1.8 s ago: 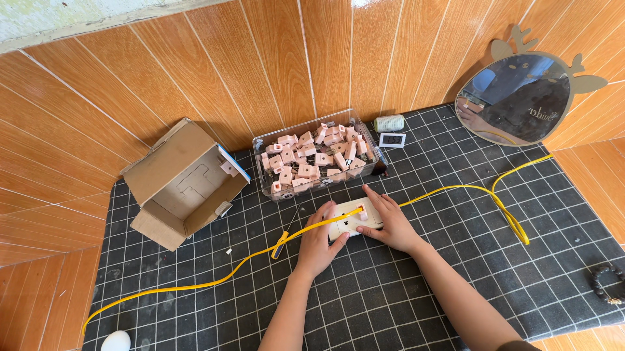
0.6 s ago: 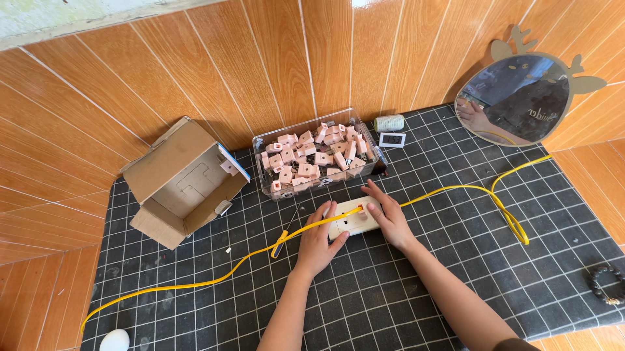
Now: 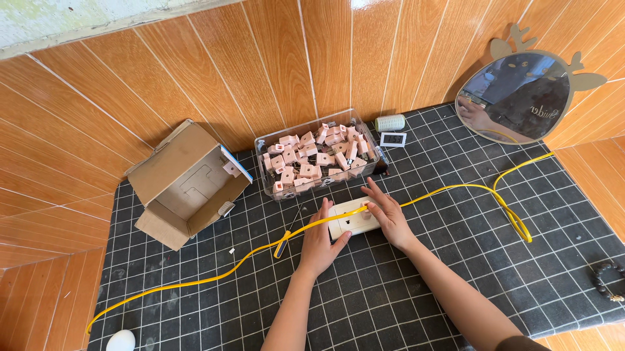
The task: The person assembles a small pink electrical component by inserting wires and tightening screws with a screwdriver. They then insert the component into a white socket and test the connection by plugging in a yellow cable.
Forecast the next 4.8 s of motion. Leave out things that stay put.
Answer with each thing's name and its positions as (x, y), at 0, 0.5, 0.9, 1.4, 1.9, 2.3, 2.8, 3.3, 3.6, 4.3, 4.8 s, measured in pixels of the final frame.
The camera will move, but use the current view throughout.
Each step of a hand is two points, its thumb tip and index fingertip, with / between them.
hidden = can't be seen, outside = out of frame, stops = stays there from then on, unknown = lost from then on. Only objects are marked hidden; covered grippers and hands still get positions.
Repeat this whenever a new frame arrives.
right hand: (370, 203)/(368, 176) (370, 203)/(367, 178) (368, 203)/(363, 184) (367, 208)/(356, 196) (355, 236)/(359, 190) stops

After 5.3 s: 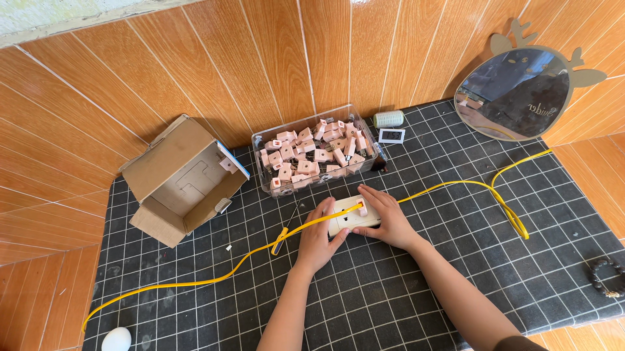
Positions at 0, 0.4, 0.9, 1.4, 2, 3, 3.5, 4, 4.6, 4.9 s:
white socket box: (353, 214) (353, 214) (353, 214) (353, 214) (349, 217) (413, 180) stops
pink plug body: (362, 208) (362, 208) (362, 207) (361, 208) (354, 221) (355, 210) (352, 200) (356, 193) (371, 189) (369, 190)
yellow plug cable: (223, 278) (223, 278) (223, 278) (223, 278) (217, 285) (219, 270) (223, 265) (227, 260) (235, 263) (235, 263)
yellow-handled screwdriver: (283, 233) (283, 233) (283, 233) (283, 233) (283, 233) (283, 233) (283, 233) (285, 229) (286, 225) (305, 216)
left hand: (347, 228)/(335, 198) (346, 228)/(328, 195) (348, 228)/(334, 200) (346, 229)/(337, 203) (348, 228)/(351, 214) (335, 223)/(348, 215) (349, 227)/(356, 228) (292, 229)/(295, 209) (289, 228)/(293, 217) (299, 211)/(299, 209)
right hand: (354, 232)/(357, 188) (354, 232)/(357, 187) (354, 232)/(357, 187) (354, 232)/(357, 188) (347, 236)/(353, 201) (358, 198)/(357, 214) (357, 195)/(349, 190) (365, 190)/(356, 180) (380, 186)/(368, 177) (378, 185)/(366, 177)

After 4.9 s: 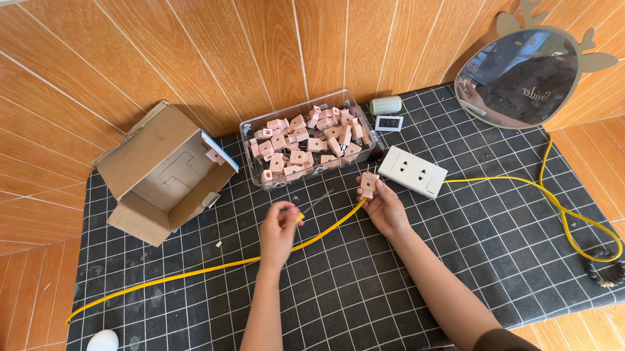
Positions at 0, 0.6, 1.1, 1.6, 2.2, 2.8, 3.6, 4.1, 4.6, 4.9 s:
pink plug body: (368, 185) (364, 188) (361, 190) (360, 192) stops
yellow-handled screwdriver: (301, 216) (324, 215) (323, 214) (323, 216) (321, 217) stops
left hand: (294, 210)/(295, 207) (325, 220)/(324, 209) (321, 220)/(324, 207) (318, 220)/(323, 212) (319, 221)/(320, 207) (307, 213)/(315, 217) (313, 214)/(322, 221) (322, 223)/(321, 209) (322, 220)/(324, 210) (322, 218)/(321, 210)
right hand: (378, 180)/(365, 171) (374, 186)/(360, 176) (367, 189)/(360, 178) (359, 194)/(360, 181) (359, 195)/(361, 181) (356, 200)/(356, 186) stops

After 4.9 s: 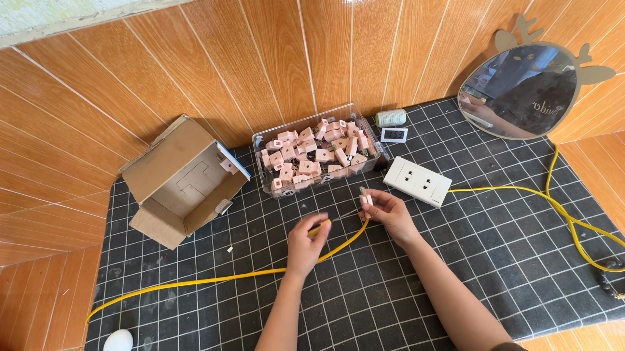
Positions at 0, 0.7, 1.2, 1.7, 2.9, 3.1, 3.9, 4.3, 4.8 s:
pink plug body: (366, 202) (367, 203) (376, 204) (370, 201) (363, 201) (363, 201) (373, 193) (379, 192) (381, 189)
pink plug cover half: hidden hidden (384, 200) (382, 211) (401, 202) hidden hidden hidden (413, 205)
yellow-handled screwdriver: (325, 224) (325, 226) (325, 225) (344, 244) (346, 249) stops
left hand: (327, 222)/(326, 215) (317, 219)/(327, 225) (319, 220)/(326, 221) (349, 245)/(350, 233) stops
right hand: (361, 207)/(362, 191) (360, 208)/(362, 194) (366, 201)/(371, 190) (377, 191)/(368, 187) (393, 191)/(386, 184) (387, 197)/(382, 189) (378, 204)/(379, 194) (386, 201)/(385, 197) (370, 197)/(368, 192)

